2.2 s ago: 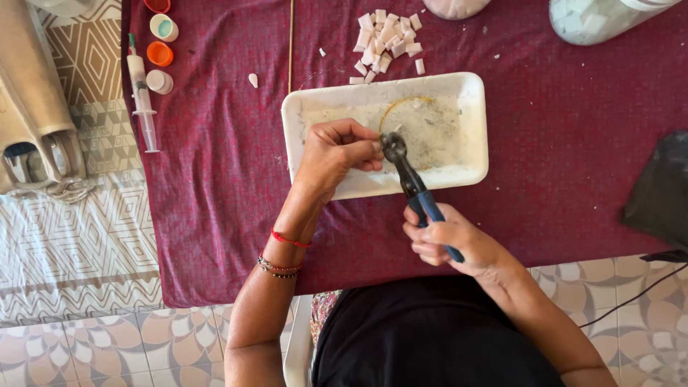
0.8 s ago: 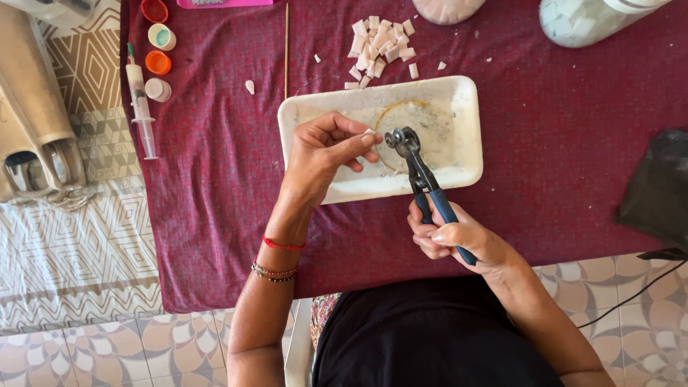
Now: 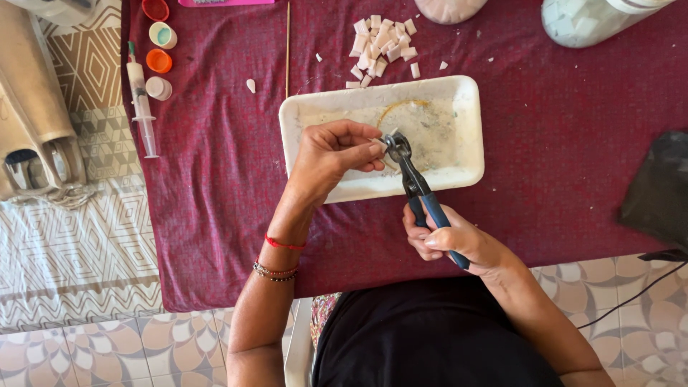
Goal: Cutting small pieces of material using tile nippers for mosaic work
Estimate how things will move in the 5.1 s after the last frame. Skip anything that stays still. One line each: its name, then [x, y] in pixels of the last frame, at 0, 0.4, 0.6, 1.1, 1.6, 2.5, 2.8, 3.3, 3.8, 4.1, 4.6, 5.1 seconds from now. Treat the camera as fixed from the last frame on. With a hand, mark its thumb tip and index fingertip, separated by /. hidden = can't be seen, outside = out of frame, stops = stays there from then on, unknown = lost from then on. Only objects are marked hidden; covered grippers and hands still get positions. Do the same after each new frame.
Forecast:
right hand: [424, 245]/[406, 226] [421, 244]/[404, 226] [423, 244]/[406, 228] [424, 243]/[408, 227] [419, 242]/[405, 227] [417, 244]/[401, 228] [417, 243]/[401, 228] [407, 238]/[399, 225] [427, 239]/[405, 221] stops

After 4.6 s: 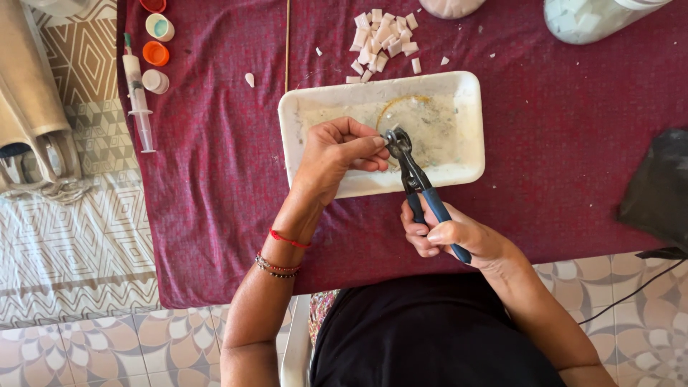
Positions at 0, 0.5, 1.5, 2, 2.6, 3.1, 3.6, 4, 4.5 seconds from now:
blue-handled tile nippers: [420, 187] [420, 187] [414, 186] [415, 187] [413, 185] [432, 178] [422, 184] stops
left hand: [383, 142]/[380, 140] [382, 142]/[379, 140] [378, 138]/[374, 135] [378, 137]/[374, 134] [379, 135]/[373, 133] [382, 133]/[385, 120] [383, 139]/[380, 132] stops
right hand: [428, 242]/[404, 222] [428, 240]/[405, 222] [414, 236]/[400, 220] [421, 240]/[397, 220] [413, 234]/[398, 218] [444, 231]/[409, 208] [436, 241]/[404, 217] [435, 239]/[407, 219] [434, 235]/[411, 219]

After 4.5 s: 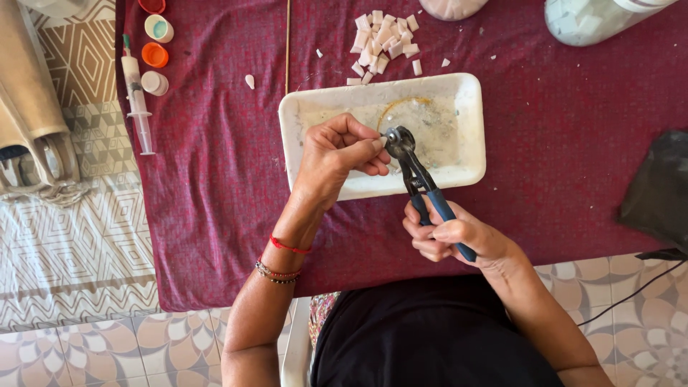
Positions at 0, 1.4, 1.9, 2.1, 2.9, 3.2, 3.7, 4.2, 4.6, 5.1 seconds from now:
small pale pink tile piece: [383, 140] [383, 144] [382, 144] [383, 145] [374, 129] [375, 130] [382, 137] [382, 141] stops
left hand: [381, 145]/[379, 139] [379, 146]/[379, 142] [380, 146]/[380, 142] [379, 146]/[380, 142] [371, 134]/[379, 119] [375, 133]/[377, 121] [382, 141]/[384, 132] [384, 144]/[381, 136] [379, 151]/[379, 141] [378, 151]/[379, 140]
right hand: [435, 238]/[412, 222] [444, 249]/[408, 226] [441, 246]/[413, 226] [445, 250]/[409, 227] [444, 240]/[415, 220] [445, 236]/[418, 215] [437, 237]/[413, 218] [426, 242]/[406, 225] [428, 246]/[405, 226] [422, 240]/[404, 226]

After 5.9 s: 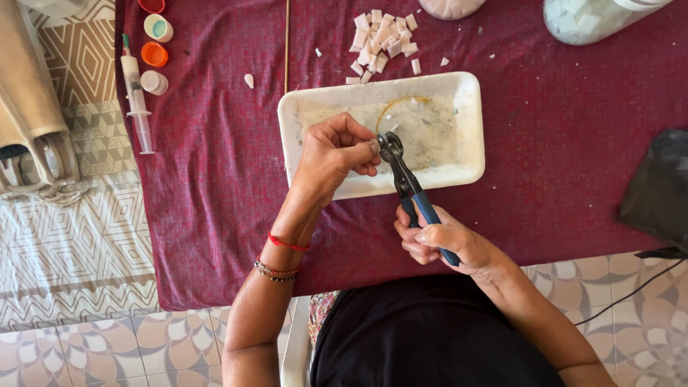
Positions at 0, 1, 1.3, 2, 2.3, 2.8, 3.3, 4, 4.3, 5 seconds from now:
blue-handled tile nippers: [412, 190] [413, 191] [412, 191] [413, 192] [413, 191] [410, 191] [412, 189] [410, 191] [412, 189] [428, 185]
small pale pink tile piece: [375, 142] [377, 140] [377, 140] [377, 141] [377, 142] [376, 142] [376, 141] [375, 140] [376, 140] [373, 128]
left hand: [375, 149]/[376, 139] [378, 145]/[374, 137] [377, 145]/[373, 137] [379, 146]/[375, 138] [380, 147]/[376, 138] [377, 148]/[375, 138] [377, 144]/[373, 136] [376, 145]/[372, 137] [376, 145]/[372, 136] [373, 133]/[380, 126]
right hand: [415, 240]/[401, 223] [418, 244]/[397, 224] [417, 243]/[398, 225] [420, 241]/[399, 224] [421, 244]/[399, 225] [412, 239]/[397, 225] [417, 237]/[399, 222] [413, 243]/[395, 225] [411, 236]/[401, 225] [432, 234]/[413, 216]

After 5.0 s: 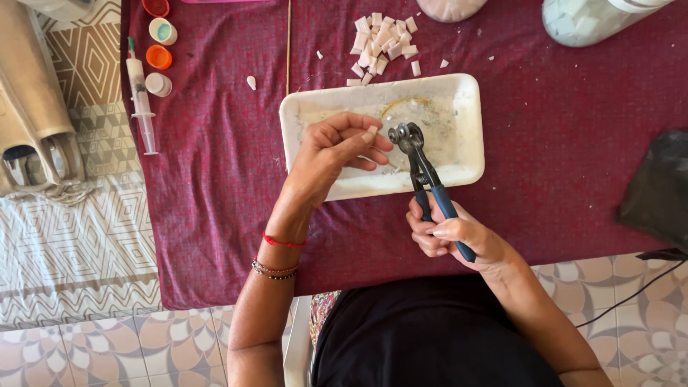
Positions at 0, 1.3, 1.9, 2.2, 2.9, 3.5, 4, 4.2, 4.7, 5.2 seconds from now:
blue-handled tile nippers: [428, 185] [417, 192] stops
small pale pink tile piece: [373, 129] [379, 140] [379, 142] [379, 143] stops
left hand: [374, 134]/[380, 127] [381, 149]/[379, 135] [380, 150]/[380, 138] [381, 152]/[381, 138] stops
right hand: [432, 234]/[413, 217] [424, 245]/[403, 225] [417, 241]/[400, 228] [419, 239]/[406, 226] [420, 243]/[402, 227] [420, 243]/[403, 226] [411, 239]/[403, 227] [421, 239]/[409, 226] [424, 246]/[403, 228] [419, 242]/[403, 226]

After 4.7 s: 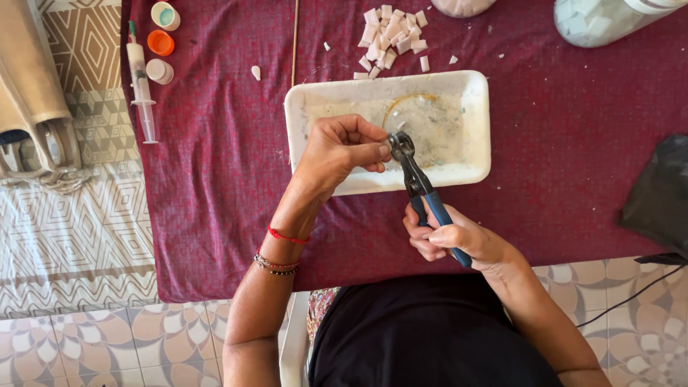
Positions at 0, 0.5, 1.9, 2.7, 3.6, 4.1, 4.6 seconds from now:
blue-handled tile nippers: [423, 190] [420, 190] [436, 182] [435, 183] [426, 189] stops
small pale pink tile piece: [387, 143] [387, 143] [369, 134] [381, 126] [249, 74] stops
left hand: [388, 152]/[386, 138] [389, 152]/[386, 138] [374, 135]/[387, 123] [384, 138]/[381, 123] [244, 77]/[248, 61] [233, 79]/[237, 61] [245, 84]/[244, 68]
right hand: [429, 243]/[407, 225] [424, 240]/[407, 224] [444, 232]/[421, 212] [444, 233]/[419, 213] [431, 233]/[417, 221] stops

